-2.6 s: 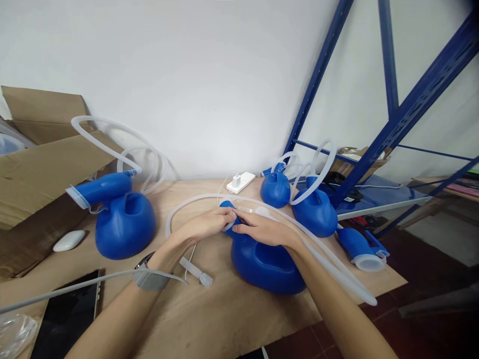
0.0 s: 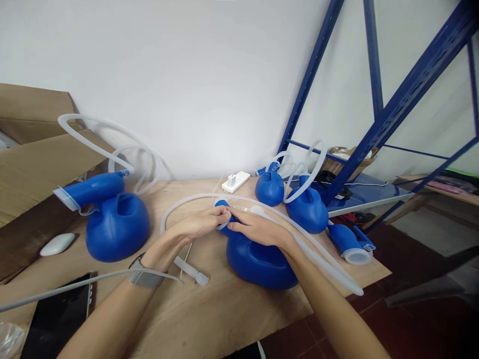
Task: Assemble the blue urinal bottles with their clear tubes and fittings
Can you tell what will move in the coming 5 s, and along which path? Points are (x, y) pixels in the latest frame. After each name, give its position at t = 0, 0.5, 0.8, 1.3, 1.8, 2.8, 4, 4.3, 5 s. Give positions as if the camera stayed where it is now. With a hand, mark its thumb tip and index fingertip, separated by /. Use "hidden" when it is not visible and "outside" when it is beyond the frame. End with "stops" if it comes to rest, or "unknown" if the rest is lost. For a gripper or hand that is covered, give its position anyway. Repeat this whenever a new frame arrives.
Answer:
large blue urinal bottle: (261, 258) (261, 257) (262, 257) (261, 255) (262, 254) (261, 254) (260, 249) (262, 246) (251, 251)
translucent bottle neck ring: (223, 222) (223, 223) (224, 223) (225, 223) (226, 224) (226, 225) (210, 225) (199, 221) (214, 228)
left hand: (231, 214)/(227, 221) (232, 215)/(230, 221) (233, 214)/(227, 224) (232, 223)/(226, 227) (232, 223)/(225, 227) (226, 241)/(223, 230) (210, 232)/(208, 229) (198, 222)/(195, 224) (221, 246)/(223, 217)

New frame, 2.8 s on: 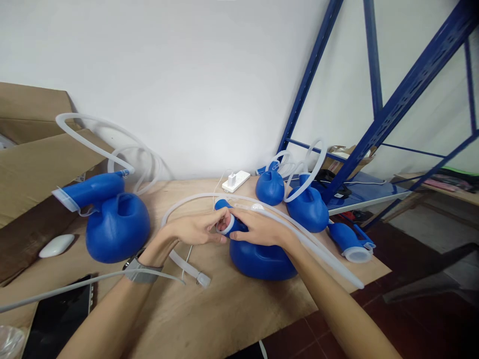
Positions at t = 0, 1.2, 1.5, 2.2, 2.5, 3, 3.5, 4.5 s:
large blue urinal bottle: (263, 253) (261, 248) (264, 245) (253, 250) (252, 250) (252, 251) (252, 250) (241, 257)
translucent bottle neck ring: (228, 224) (210, 225) (199, 221) (214, 228) (213, 230) (220, 227) hidden hidden
left hand: (227, 241)/(224, 230) (211, 232)/(209, 229) (199, 222)/(196, 224) (222, 245)/(224, 217) (225, 247)/(213, 230) (243, 245)/(237, 222) (222, 193)/(229, 209) (232, 230)/(230, 219)
right hand: (230, 235)/(224, 220) (231, 240)/(227, 211) (254, 239)/(249, 216) (247, 253)/(245, 224) (245, 253)/(245, 225) (244, 255)/(243, 226) (244, 257)/(249, 233) (235, 228)/(238, 233)

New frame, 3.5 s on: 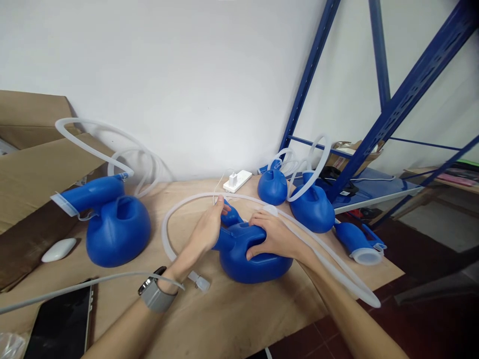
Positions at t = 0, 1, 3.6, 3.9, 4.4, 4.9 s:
large blue urinal bottle: (253, 253) (246, 257) (224, 263) stops
small blue receiver cup with handle: (231, 214) (231, 214) (245, 201) (237, 208) (231, 212) (227, 208)
translucent receiver cup ring: hidden hidden hidden (216, 194) (214, 206) (210, 203)
left hand: (221, 195)/(229, 211) (231, 233)/(230, 222) (229, 211)/(228, 202) (221, 198)/(219, 189) (217, 211)/(217, 202) (215, 207)/(213, 199)
right hand: (244, 261)/(250, 235) (234, 231)/(238, 235) (253, 194)/(238, 195) (242, 198)/(231, 201) (235, 196)/(225, 200) (234, 196)/(227, 199)

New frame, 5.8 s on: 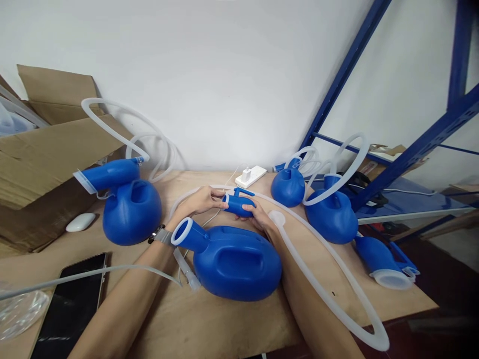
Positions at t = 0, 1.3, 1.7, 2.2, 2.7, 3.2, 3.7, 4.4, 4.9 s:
small blue receiver cup with handle: (240, 203) (223, 194) (200, 193) (209, 204) (209, 191) (212, 187) (212, 186) (203, 185) (201, 186)
translucent receiver cup ring: (226, 201) (210, 179) (202, 175) (217, 187) (214, 171) (220, 165) (218, 166) (210, 163) (210, 164)
clear receiver lid with strap: hidden hidden (229, 202) (232, 188) (214, 168) (220, 164) (219, 164) (212, 161) (211, 162)
left hand: (230, 208)/(235, 198) (220, 184)/(217, 173) (212, 178)/(205, 168) (224, 192)/(219, 175) (212, 170)/(212, 165) (221, 186)/(215, 156) (221, 188)/(214, 161) (209, 183)/(205, 156) (204, 186)/(206, 157)
right hand: (242, 205)/(239, 195) (238, 195)/(229, 196) (228, 206)/(229, 198) (237, 183)/(232, 185) (208, 211)/(216, 164) (209, 211)/(222, 161) (209, 211)/(220, 161) (227, 179)/(223, 168) (225, 174)/(232, 175)

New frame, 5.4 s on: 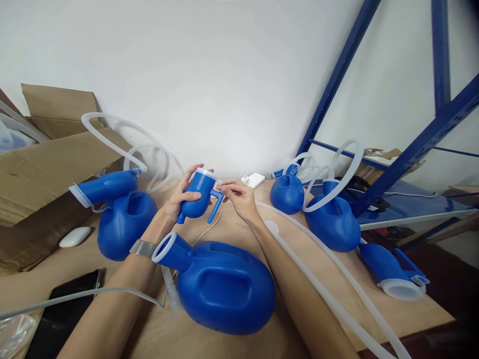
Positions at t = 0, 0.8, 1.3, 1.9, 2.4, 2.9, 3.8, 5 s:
small blue receiver cup with handle: (198, 195) (201, 194) (198, 192) (196, 190) (196, 191) (193, 187) (191, 216) (182, 232)
long clear tube with cap: (301, 228) (301, 228) (301, 228) (301, 228) (301, 228) (301, 228) (332, 253) (377, 176)
translucent receiver cup ring: (206, 174) (208, 173) (205, 170) (204, 169) (203, 170) (200, 166) hidden hidden
clear receiver lid with strap: (207, 173) (209, 172) (205, 169) (205, 167) (204, 168) (201, 164) hidden hidden
left hand: (202, 195)/(202, 167) (209, 195)/(205, 166) (207, 195)/(202, 165) (204, 192)/(198, 162) (207, 192)/(199, 164) (205, 187)/(195, 160) (201, 203)/(190, 198) (192, 230)/(213, 182)
right hand: (222, 186)/(217, 188) (222, 191)/(215, 189) (221, 185)/(214, 188) (219, 188)/(216, 185) (217, 191)/(213, 186) (216, 193)/(210, 181) (298, 280)/(284, 248) (232, 188)/(209, 185)

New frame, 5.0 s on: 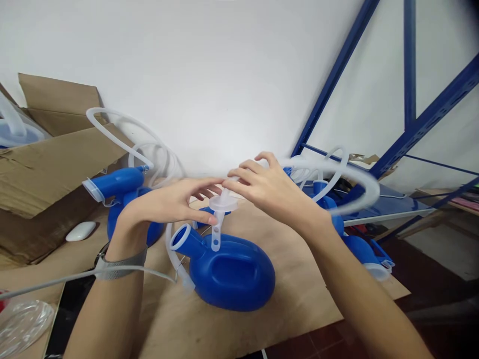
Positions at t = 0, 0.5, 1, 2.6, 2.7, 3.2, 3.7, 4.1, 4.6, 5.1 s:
large blue urinal bottle: (230, 271) (230, 271) (234, 268) (262, 254) stops
long clear tube with cap: (359, 177) (319, 122) (299, 108) (317, 119) (317, 114) (222, 115) (286, 111) (330, 171) (323, 171) (324, 170)
left hand: (214, 220)/(228, 180) (217, 215)/(217, 203) (208, 203)/(202, 199) (245, 205)/(244, 199) (244, 209)/(243, 204) (235, 203)/(222, 210) (241, 205)/(244, 210) (244, 208)/(250, 217) (244, 210)/(256, 214) (248, 206)/(246, 207)
right hand: (247, 185)/(225, 182) (227, 185)/(193, 179) (233, 260)/(223, 235) (260, 233)/(256, 220) (260, 233)/(256, 220) (261, 234)/(258, 221) (259, 236)/(256, 222) (260, 236)/(256, 223) (259, 237)/(255, 223) (272, 219)/(255, 220)

